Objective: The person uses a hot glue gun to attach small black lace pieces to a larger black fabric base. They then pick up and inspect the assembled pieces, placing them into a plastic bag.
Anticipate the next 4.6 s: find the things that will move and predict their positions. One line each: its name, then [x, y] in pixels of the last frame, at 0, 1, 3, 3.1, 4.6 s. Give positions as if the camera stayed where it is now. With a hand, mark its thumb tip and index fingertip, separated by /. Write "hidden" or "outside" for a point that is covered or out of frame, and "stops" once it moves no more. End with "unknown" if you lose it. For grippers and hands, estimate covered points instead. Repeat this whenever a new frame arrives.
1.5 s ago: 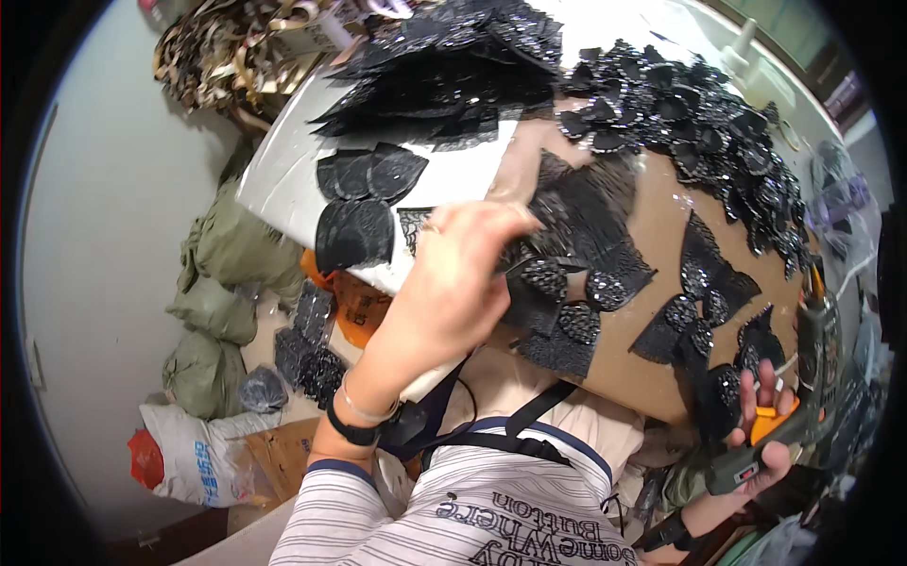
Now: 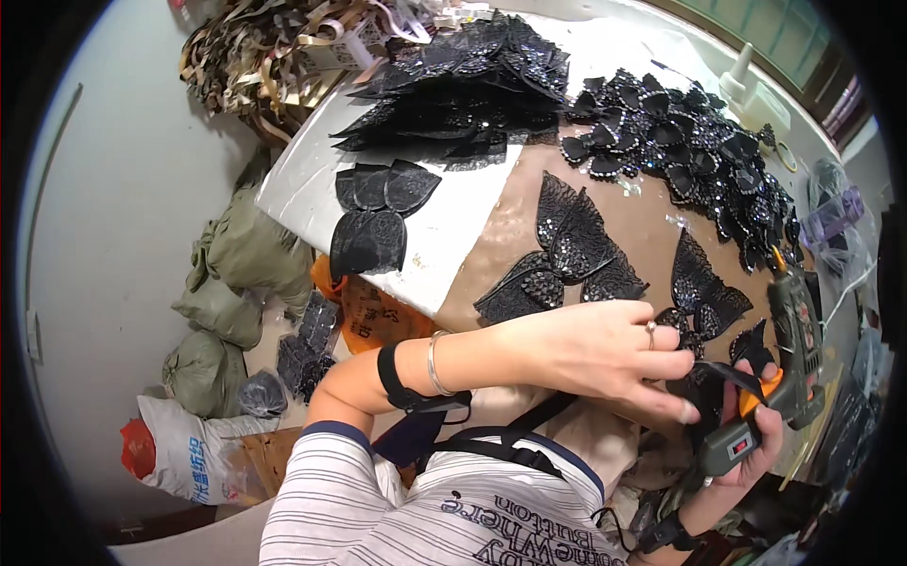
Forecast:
hot glue gun: [791, 361] [739, 402] [828, 425] [828, 423] [792, 391]
black lace bow: [709, 382] [650, 305] [616, 282] [613, 281] [426, 217]
left hand: [631, 382]/[675, 393] [635, 315]/[621, 280] [578, 288]/[591, 268] [575, 290]/[588, 271] [498, 226]/[500, 215]
right hand: [758, 414]/[771, 362] [697, 485]/[719, 429] [771, 488]/[793, 450] [771, 486]/[792, 449] [762, 444]/[774, 410]

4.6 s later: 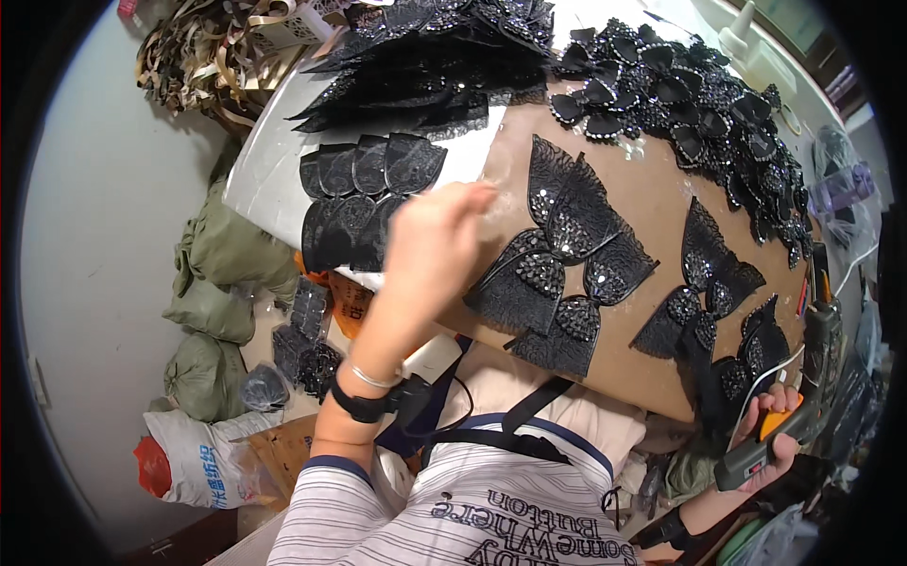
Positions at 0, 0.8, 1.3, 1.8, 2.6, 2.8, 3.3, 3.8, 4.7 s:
hot glue gun: [808, 389] [809, 372] [815, 364] [768, 414] [788, 429] [818, 432] [824, 418] [822, 399] [810, 404]
black lace bow: [553, 258] [667, 346] [710, 331] [689, 313] [699, 339] [697, 332] [640, 319] [549, 270] [426, 205]
left hand: [485, 204]/[486, 190] [653, 395]/[686, 312] [711, 357]/[719, 316] [674, 339]/[684, 277] [658, 291]/[701, 302] [679, 342]/[701, 299] [648, 322]/[666, 302] [555, 256]/[567, 243] [543, 267]/[535, 200]
right hand: [774, 443]/[788, 406] [745, 451]/[769, 399] [759, 433]/[775, 380] [714, 493]/[740, 443] [728, 506]/[748, 458] [750, 510]/[777, 471] [768, 484]/[790, 446] [774, 460]/[794, 417] [763, 456]/[782, 416]

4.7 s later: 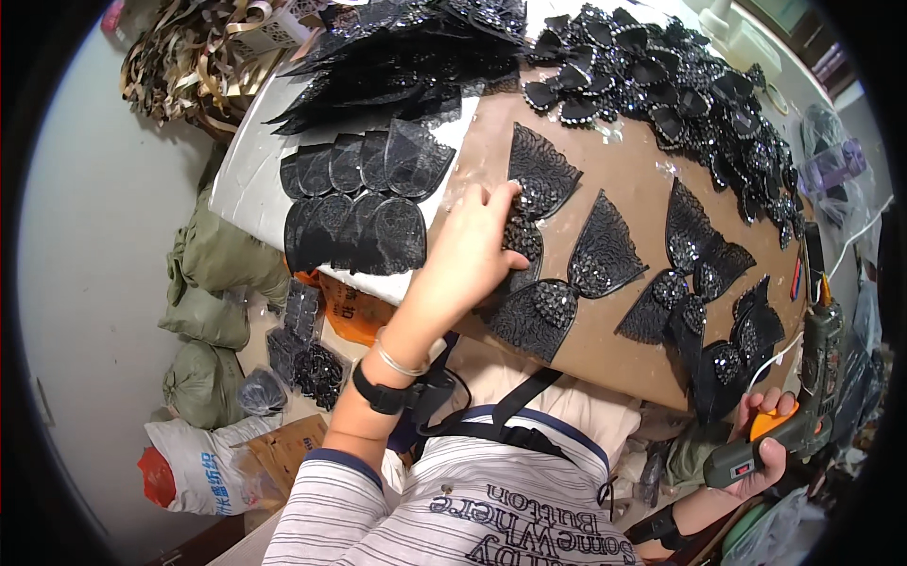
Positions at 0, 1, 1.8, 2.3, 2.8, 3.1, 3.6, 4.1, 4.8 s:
hot glue gun: [808, 389] [802, 384] [799, 375] [797, 372] [790, 384] [781, 350] [793, 335] [777, 352] [777, 410]
black lace bow: [524, 216] [513, 247] [513, 250] [532, 268] [523, 278] [580, 355] [664, 405] [678, 359] [644, 315]
left hand: [526, 255]/[515, 188] [507, 276]/[510, 244] [504, 289]/[509, 231] [526, 295]/[530, 265] [547, 306]/[546, 293] [552, 364]/[566, 364] [648, 461]/[694, 417] [670, 367]/[675, 323] [612, 332]/[622, 298]
right hand: [760, 444]/[779, 402] [753, 446]/[771, 404] [755, 431]/[771, 392] [748, 433]/[767, 390] [739, 446]/[756, 400] [731, 452]/[745, 405] [728, 428]/[746, 372] [726, 426]/[744, 373] [719, 485]/[737, 438]

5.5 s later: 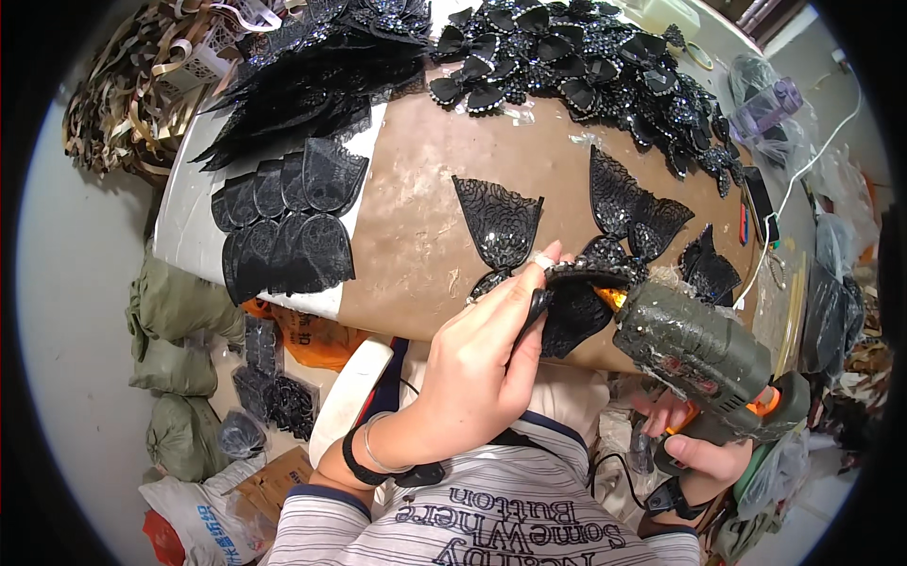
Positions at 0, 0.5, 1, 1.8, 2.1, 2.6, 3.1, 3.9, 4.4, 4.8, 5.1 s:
hot glue gun: [701, 361] [722, 378] [813, 360] [811, 357] [807, 352] [795, 343] [728, 315] [730, 351] [672, 369] [674, 366] [713, 360]
black lace bow: [570, 294] [586, 313] [523, 256] [372, 214] [362, 211] stops
black lace bow: [502, 269] [502, 269] [502, 269] [502, 269] [502, 269] [491, 258] [594, 365] [557, 321] [557, 324] [555, 333] [567, 332]
left hand: [529, 323]/[544, 249] [532, 328]/[563, 265] [515, 259]/[526, 234] [366, 197]/[322, 160] [479, 247]/[454, 234] [482, 275]/[492, 233] [570, 384]/[589, 311] [557, 343]/[552, 261] [543, 340]/[538, 250] [546, 352]/[546, 269] [521, 356]/[549, 283]
right hand: [671, 450]/[677, 407] [699, 455]/[717, 375] [773, 424]/[783, 379] [782, 403]/[800, 365] [778, 398]/[793, 364] [756, 401]/[768, 366] [667, 417]/[681, 367] [674, 446]/[685, 400] [649, 458]/[658, 405] [653, 451]/[669, 387] [691, 458]/[695, 402]

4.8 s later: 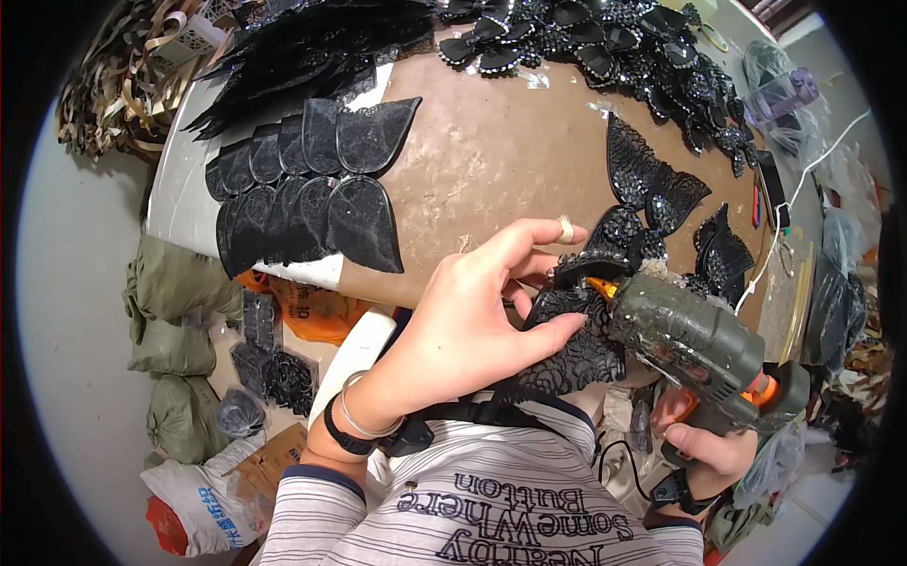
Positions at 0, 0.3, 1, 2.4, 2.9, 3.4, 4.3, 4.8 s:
hot glue gun: [694, 347] [735, 343] [817, 350] [801, 354] [795, 350] [792, 349] [791, 365] [790, 374]
black lace bow: [581, 304] [594, 303] [549, 255] [428, 166] stops
black lace bow: [625, 208] [625, 208] [625, 208] [628, 210] [593, 214] [586, 217] [544, 155] [544, 155]
left hand: [567, 326]/[569, 236] [541, 329]/[571, 251] [559, 249]/[564, 217] [611, 249]/[636, 195] [576, 251]/[598, 213] [573, 240]/[582, 207] [627, 290]/[651, 260] [640, 242]/[666, 198]
right hand: [671, 435]/[688, 368] [709, 444]/[715, 385] [781, 406]/[787, 375] [764, 394]/[776, 364] [758, 389]/[769, 360] [758, 388]/[769, 357] [757, 398]/[770, 369] [756, 401]/[768, 375]

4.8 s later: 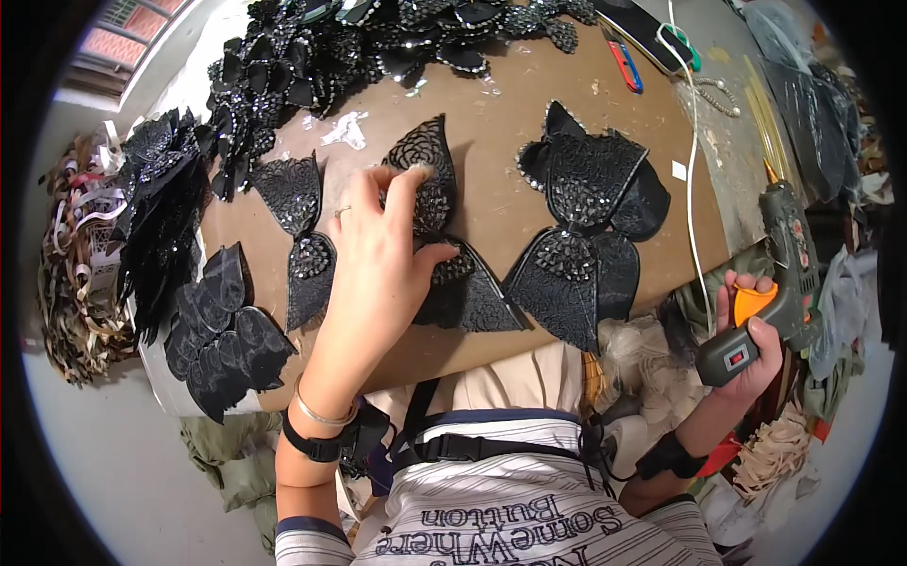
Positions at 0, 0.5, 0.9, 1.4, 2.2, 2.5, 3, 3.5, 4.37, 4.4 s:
hot glue gun: [787, 276] [771, 263] [767, 273] [792, 333] [785, 217] [762, 167] [744, 198] stops
black lace bow: [572, 229] [568, 228] [584, 233] [593, 345] [490, 306] [486, 310] [496, 346] [432, 372] [396, 404] [393, 401]
left hand: [445, 244]/[431, 179] [575, 258]/[539, 177] [608, 320]/[587, 196] [577, 372]/[585, 274] [499, 367]/[433, 256] [517, 359]/[433, 243] [498, 385]/[441, 300] [448, 408]/[390, 344] [406, 446]/[344, 376] [406, 446]/[347, 373]
right hand: [752, 325]/[759, 279] [740, 323]/[741, 278] [711, 397]/[729, 326] [711, 450]/[744, 370] [759, 252]/[757, 213] [764, 194]/[766, 200] [495, 378]/[481, 314] [427, 414]/[414, 342] [391, 416]/[372, 274] [394, 409]/[372, 280]

